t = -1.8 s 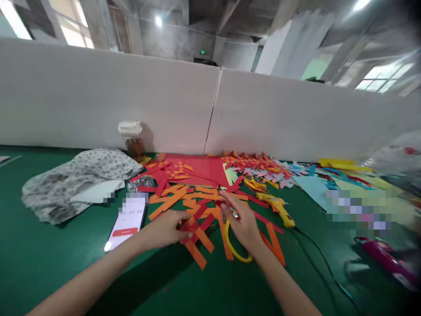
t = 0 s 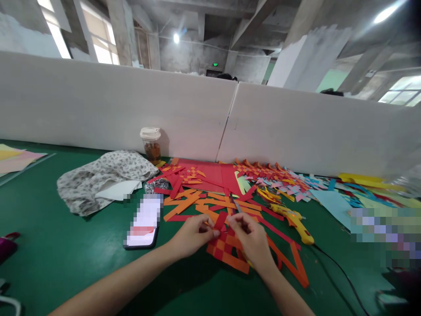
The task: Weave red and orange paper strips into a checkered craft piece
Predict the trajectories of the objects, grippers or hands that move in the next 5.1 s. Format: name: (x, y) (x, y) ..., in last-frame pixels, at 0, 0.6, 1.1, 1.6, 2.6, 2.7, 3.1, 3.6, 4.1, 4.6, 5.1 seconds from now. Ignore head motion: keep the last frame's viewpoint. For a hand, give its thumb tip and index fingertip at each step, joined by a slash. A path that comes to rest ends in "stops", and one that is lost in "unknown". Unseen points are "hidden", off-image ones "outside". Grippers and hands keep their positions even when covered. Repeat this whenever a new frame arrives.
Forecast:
red and orange woven paper piece: (226, 243) (213, 217) (213, 218) (214, 219) (214, 223) (213, 223) (213, 223) (213, 225) (212, 227) (212, 231) (212, 225)
scissors with yellow and red handles: (243, 230) (247, 232) (273, 215) (230, 234) (227, 237) (227, 238) (226, 238) (227, 239) (226, 237) (228, 238) (253, 226)
left hand: (220, 233)/(211, 232) (206, 204)/(204, 207) (206, 206)/(202, 208) (209, 206)/(204, 208) (211, 213)/(212, 216) (211, 213)/(211, 216) (210, 213)/(211, 215) (210, 213)/(208, 218) (212, 212)/(207, 217) (214, 219)/(210, 223) (210, 216)/(203, 208)
right hand: (230, 217)/(231, 225) (257, 250)/(254, 232) (266, 216)/(254, 211) (222, 237)/(228, 218) (218, 239)/(225, 222) (218, 240)/(225, 222) (217, 240)/(224, 221) (216, 241)/(224, 223) (220, 238)/(224, 228) (222, 237)/(226, 227) (239, 218)/(245, 209)

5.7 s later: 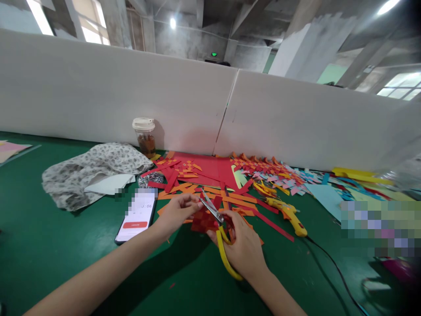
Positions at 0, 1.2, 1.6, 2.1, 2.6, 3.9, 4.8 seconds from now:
red and orange woven paper piece: (205, 219) (206, 227) (206, 229) (206, 228) (209, 228) (203, 233) (199, 227)
scissors with yellow and red handles: (222, 230) (223, 232) (223, 232) (223, 232) (230, 230) (236, 224) (222, 234)
left hand: (206, 204)/(200, 206) (208, 208)/(203, 212) (208, 208)/(203, 211) (210, 209)/(205, 213) (210, 209)/(204, 212) (208, 220)/(204, 219) (206, 208)/(202, 211)
right hand: (217, 230)/(221, 215) (219, 232)/(222, 219) (218, 232)/(222, 219) (217, 232)/(222, 219) (221, 228)/(227, 216) (223, 221)/(231, 209) (213, 233)/(218, 216)

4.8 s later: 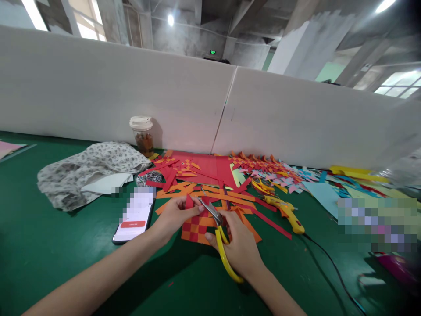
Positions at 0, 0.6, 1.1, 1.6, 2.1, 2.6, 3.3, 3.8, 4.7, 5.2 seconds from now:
red and orange woven paper piece: (197, 226) (197, 228) (197, 229) (197, 228) (196, 230) (196, 231) (199, 217) (198, 219) (204, 224) (198, 226)
scissors with yellow and red handles: (220, 233) (221, 233) (221, 232) (220, 232) (221, 232) (220, 233) (222, 227) (219, 229) (228, 230) (276, 206)
right hand: (211, 232)/(216, 215) (212, 232)/(217, 217) (213, 232)/(216, 218) (213, 232)/(216, 219) (213, 232)/(216, 220) (211, 233)/(215, 220) (215, 229)/(219, 213) (212, 232)/(217, 217) (219, 232)/(219, 217) (256, 205)/(267, 195)

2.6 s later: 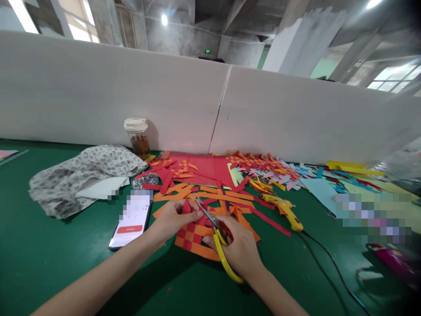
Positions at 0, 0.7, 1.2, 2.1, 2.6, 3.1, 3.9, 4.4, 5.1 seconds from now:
red and orange woven paper piece: (193, 235) (198, 212) (198, 215) (204, 222) (198, 226) (199, 223) (201, 226) (201, 229) (203, 210)
scissors with yellow and red handles: (218, 235) (220, 228) (218, 231) (226, 232) (273, 206) (272, 205) (278, 214) (265, 235) (260, 231)
left hand: (204, 213)/(198, 216) (201, 206)/(196, 207) (201, 206)/(198, 209) (203, 209)/(200, 212) (201, 214)/(197, 204) (190, 211)/(196, 193) (194, 247)/(196, 221) (192, 241)/(200, 235) (194, 203)/(191, 211)
right hand: (209, 235)/(213, 221) (213, 231)/(217, 214) (210, 234)/(215, 218) (217, 234)/(217, 219) (254, 205)/(264, 195) (255, 204)/(262, 192) (269, 201)/(258, 195) (269, 208)/(236, 226) (264, 204)/(227, 213)

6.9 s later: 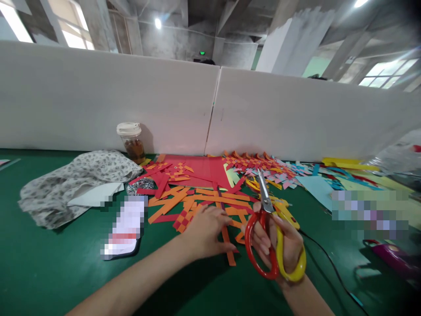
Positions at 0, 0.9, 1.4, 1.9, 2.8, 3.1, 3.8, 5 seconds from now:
red and orange woven paper piece: (186, 217) (186, 217) (186, 217) (186, 217) (186, 217) (191, 218) hidden (208, 207)
scissors with yellow and red handles: (270, 226) (266, 229) (268, 233) (257, 248) (265, 229) (260, 232) (236, 236) (227, 233)
left hand: (235, 248)/(234, 226) (194, 213)/(183, 211) (254, 260)/(251, 235) (259, 218)/(257, 221) (200, 199)/(195, 197) (197, 225)/(186, 206) unknown
right hand: (270, 212)/(256, 210) (260, 216)/(249, 214) (264, 222)/(247, 215) (261, 251)/(242, 253) (261, 214)/(250, 210) (255, 220)/(244, 217) (216, 237)/(220, 219) (211, 235)/(223, 217)

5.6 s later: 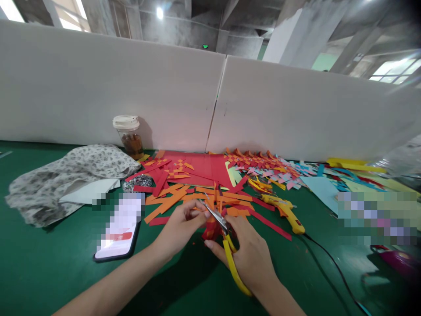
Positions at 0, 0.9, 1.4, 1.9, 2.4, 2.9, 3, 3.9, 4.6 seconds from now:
red and orange woven paper piece: (212, 226) (211, 227) (211, 228) (210, 233) (211, 236) (211, 235) (211, 232) (205, 220) (202, 220)
scissors with yellow and red handles: (228, 241) (229, 240) (232, 240) (227, 240) (228, 241) (228, 239) (229, 238) (247, 227) (237, 237)
left hand: (211, 212)/(208, 215) (208, 207)/(209, 214) (209, 210)/(209, 220) (207, 208)/(208, 214) (208, 208)/(211, 216) (209, 209)/(210, 218) (209, 208)/(210, 218) (203, 207)/(196, 204) (204, 205)/(200, 205)
right hand: (210, 242)/(223, 223) (213, 241)/(223, 227) (216, 237)/(224, 226) (215, 240)/(223, 222) (215, 240)/(223, 225) (216, 239)/(223, 224) (217, 238)/(225, 224) (231, 222)/(236, 210) (221, 232)/(232, 215)

